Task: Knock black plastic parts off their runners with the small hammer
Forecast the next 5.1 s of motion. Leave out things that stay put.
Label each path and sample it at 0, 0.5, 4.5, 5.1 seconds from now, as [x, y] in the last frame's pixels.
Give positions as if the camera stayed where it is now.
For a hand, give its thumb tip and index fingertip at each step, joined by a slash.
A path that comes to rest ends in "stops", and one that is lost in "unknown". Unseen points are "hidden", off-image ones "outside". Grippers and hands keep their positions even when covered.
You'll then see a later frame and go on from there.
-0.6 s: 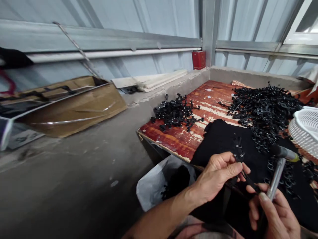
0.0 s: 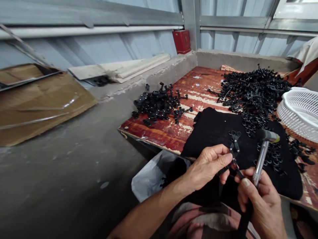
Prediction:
small hammer with yellow and black tips: [256, 179] [255, 179] [271, 171] [260, 142]
black plastic runner with ring parts: [234, 159] [232, 159] [222, 133] [222, 132]
left hand: [237, 156]/[234, 164] [236, 153]/[233, 159] [227, 130]/[220, 138] [227, 129]/[219, 137]
right hand: [244, 176]/[246, 173] [242, 177]/[244, 173] [267, 176]/[261, 165] [267, 161]/[260, 137]

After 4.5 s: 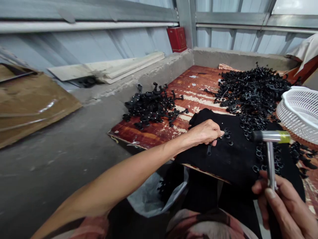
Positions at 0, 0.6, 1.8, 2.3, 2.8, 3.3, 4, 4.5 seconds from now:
small hammer with yellow and black tips: [272, 179] [260, 148] [260, 151] [251, 150] [251, 147] [272, 167] [277, 181] [271, 179]
black plastic runner with ring parts: [219, 137] [219, 136] [219, 135] [228, 148] [223, 136] [222, 129] stops
left hand: [224, 134]/[216, 143] [224, 133]/[216, 141] [222, 132]/[216, 142] [234, 153]/[234, 144] [243, 142]/[238, 144] [230, 130]/[224, 134] stops
right hand: [268, 185]/[261, 172] [268, 169]/[259, 142] [265, 165]/[258, 144] [244, 153]/[243, 155] [240, 146]/[240, 148] [264, 169]/[258, 168] [268, 186]/[262, 180] [266, 188]/[259, 177]

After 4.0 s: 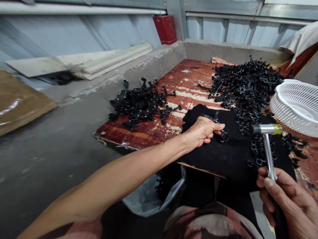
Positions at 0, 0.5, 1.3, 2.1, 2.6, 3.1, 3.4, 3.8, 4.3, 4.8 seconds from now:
small hammer with yellow and black tips: [272, 173] [266, 171] [249, 154] [283, 171] [247, 151] [229, 132] [244, 143] [213, 133] [249, 135] [240, 139]
black plastic runner with ring parts: [218, 126] [217, 126] [217, 125] [218, 123] [198, 134] [180, 141] [191, 142] [188, 155] stops
left hand: [224, 126]/[218, 129] [224, 126]/[218, 130] [224, 126]/[219, 130] [223, 126]/[219, 129] [209, 129]/[205, 136] [190, 137]/[186, 144] [199, 145]/[192, 149] [196, 160]/[189, 163] [196, 160]/[191, 161] [194, 161]/[189, 164]
right hand: [263, 178]/[257, 172] [261, 180]/[255, 169] [264, 183]/[254, 156] [280, 179]/[282, 156] [253, 160]/[256, 169] [232, 140]/[237, 148] [246, 151]/[248, 158] [215, 140]/[219, 143] [248, 145]/[255, 154] [246, 148]/[246, 152]

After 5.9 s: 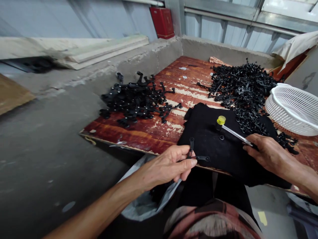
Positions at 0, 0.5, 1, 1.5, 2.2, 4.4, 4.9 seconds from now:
small hammer with yellow and black tips: [241, 138] [235, 134] [238, 132] [257, 171] [257, 170] [244, 149] [250, 147]
black plastic runner with ring parts: [191, 156] [192, 154] [202, 145] [205, 136] [207, 136] [208, 142] [209, 141]
left hand: [199, 162]/[193, 165] [199, 152]/[192, 162] [209, 146]/[200, 151] [216, 134]/[208, 137] [215, 134]/[211, 137] [215, 137]/[213, 146] [216, 137]/[215, 142]
right hand: [249, 147]/[249, 152] [235, 141]/[242, 149] [234, 140]/[240, 149] [252, 176]/[247, 179] [252, 176]/[246, 177] [258, 174]/[253, 150] [260, 170]/[255, 148]

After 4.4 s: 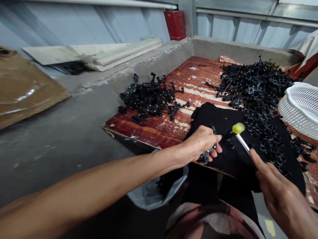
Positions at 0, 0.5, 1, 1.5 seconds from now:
small hammer with yellow and black tips: [250, 153] [257, 151] [264, 164] [272, 178]
black plastic runner with ring parts: [213, 142] [214, 141] [225, 154] [231, 156]
left hand: [220, 138]/[218, 147] [221, 138]/[219, 143] [226, 154]/[215, 164] [233, 155]/[224, 164]

